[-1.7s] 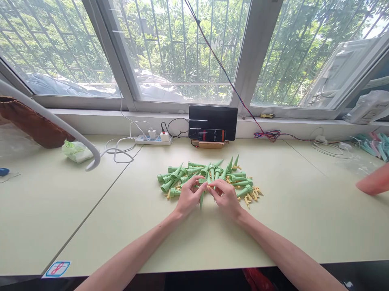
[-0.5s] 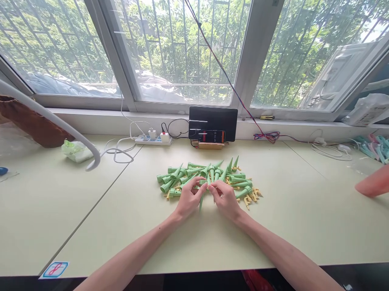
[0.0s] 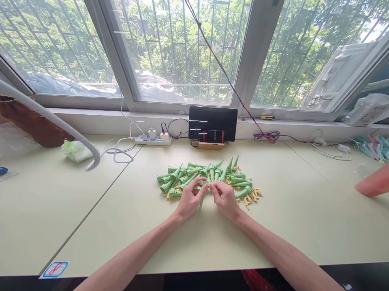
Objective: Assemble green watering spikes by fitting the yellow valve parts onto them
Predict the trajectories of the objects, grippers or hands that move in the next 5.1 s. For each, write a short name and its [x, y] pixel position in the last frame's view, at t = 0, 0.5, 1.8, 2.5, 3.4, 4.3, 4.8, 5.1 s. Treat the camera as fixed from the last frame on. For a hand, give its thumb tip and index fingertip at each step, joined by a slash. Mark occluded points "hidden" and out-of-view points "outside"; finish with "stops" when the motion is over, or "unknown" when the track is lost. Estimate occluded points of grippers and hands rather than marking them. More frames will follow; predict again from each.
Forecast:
left hand: [208, 185]/[208, 181] [205, 181]/[205, 180] [206, 184]/[206, 183] [207, 185]/[207, 182] [207, 182]/[205, 181] [207, 183]/[207, 180] [206, 180]/[206, 183] [203, 178]/[203, 181]
right hand: [211, 186]/[211, 194] [208, 189]/[206, 182] [208, 189]/[206, 188] [208, 189]/[209, 198] [210, 187]/[207, 186] [211, 187]/[208, 187] [212, 185]/[209, 188] [210, 188]/[208, 182]

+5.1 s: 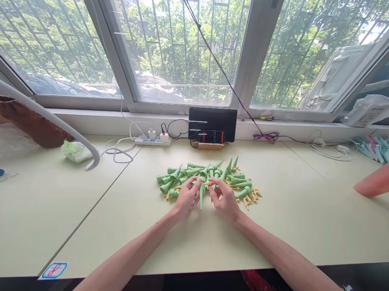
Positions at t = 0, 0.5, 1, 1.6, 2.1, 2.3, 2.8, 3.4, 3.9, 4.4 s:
green watering spike: [201, 192] [201, 193] [201, 193] [200, 193] [200, 195] [201, 195] [202, 196] [202, 195] [205, 193] [206, 186]
right hand: [210, 189]/[208, 182] [210, 190]/[206, 185] [210, 190]/[206, 188] [209, 190]/[205, 188] [209, 190]/[205, 188] [209, 190]/[205, 187] [208, 189]/[205, 192] [209, 187]/[207, 186] [211, 185]/[207, 181] [207, 190]/[207, 178]

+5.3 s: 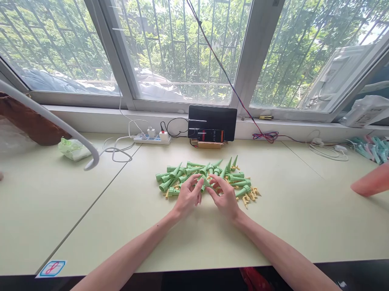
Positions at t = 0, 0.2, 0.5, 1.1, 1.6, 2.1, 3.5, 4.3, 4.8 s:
green watering spike: [205, 184] [206, 184] [209, 185] [208, 186] [207, 184] [204, 184] [206, 189] [210, 193] [216, 189]
left hand: [205, 179]/[204, 177] [204, 179]/[204, 178] [204, 180]/[205, 181] [205, 182]/[203, 181] [206, 186]/[203, 182] [208, 188]/[203, 184] [208, 192]/[206, 186] [213, 199]/[213, 192] [205, 181]/[205, 201]
right hand: [208, 187]/[208, 177] [207, 188]/[208, 176] [206, 192]/[207, 174] [208, 191]/[205, 176] [209, 192]/[206, 176] [208, 192]/[205, 177] [205, 197]/[203, 178] [208, 196]/[202, 181] [210, 190]/[210, 175]

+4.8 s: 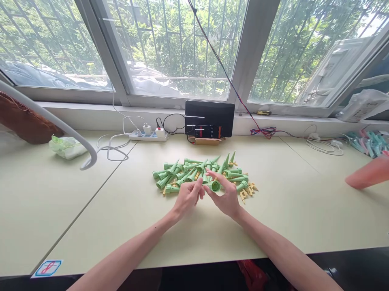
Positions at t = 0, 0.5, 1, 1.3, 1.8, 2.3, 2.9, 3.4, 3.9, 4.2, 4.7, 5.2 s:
green watering spike: [213, 186] [211, 186] [208, 185] [206, 183] [204, 184] [203, 183] [205, 184] [207, 185] [208, 179] [207, 183] [207, 185] [205, 187]
left hand: [202, 178]/[203, 198] [208, 183]/[203, 196] [203, 180]/[200, 192] [202, 178]/[199, 189] [203, 180]/[199, 190] [204, 183]/[201, 189] [205, 188]/[207, 191] [207, 189]/[209, 185] [204, 179]/[207, 193] [205, 181]/[206, 194] [206, 183]/[205, 194] [205, 182]/[199, 191]
right hand: [207, 187]/[207, 172] [204, 188]/[205, 173] [202, 190]/[203, 172] [202, 192]/[203, 172] [204, 193]/[203, 173] [203, 194]/[201, 174] [204, 193]/[200, 175] [202, 191]/[202, 172] [202, 190]/[208, 164] [202, 195]/[206, 167] [200, 199]/[205, 168] [198, 199]/[203, 168]

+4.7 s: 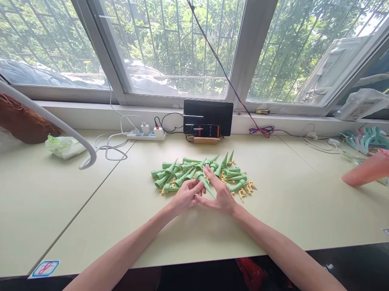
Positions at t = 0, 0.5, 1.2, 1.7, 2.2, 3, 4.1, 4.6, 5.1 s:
green watering spike: [205, 184] [204, 186] [198, 186] [201, 189] [207, 193] [211, 196] [211, 189] [212, 192] [210, 195]
yellow valve part: hidden hidden [206, 181] [208, 185] [213, 188] [215, 189] [217, 187] [218, 189] [216, 192]
left hand: [205, 182]/[204, 193] [203, 181]/[198, 190] [202, 179]/[200, 189] [205, 183]/[202, 192] [210, 188]/[207, 199] [215, 194]/[207, 202] [212, 194]/[214, 195] [208, 183]/[214, 210] [208, 185]/[213, 207]
right hand: [199, 198]/[204, 167] [197, 198]/[202, 167] [205, 184]/[208, 180] [208, 184]/[214, 193] [216, 182]/[217, 195] [219, 179]/[218, 195] [221, 175]/[224, 193] [221, 177]/[223, 194] [218, 179]/[220, 199]

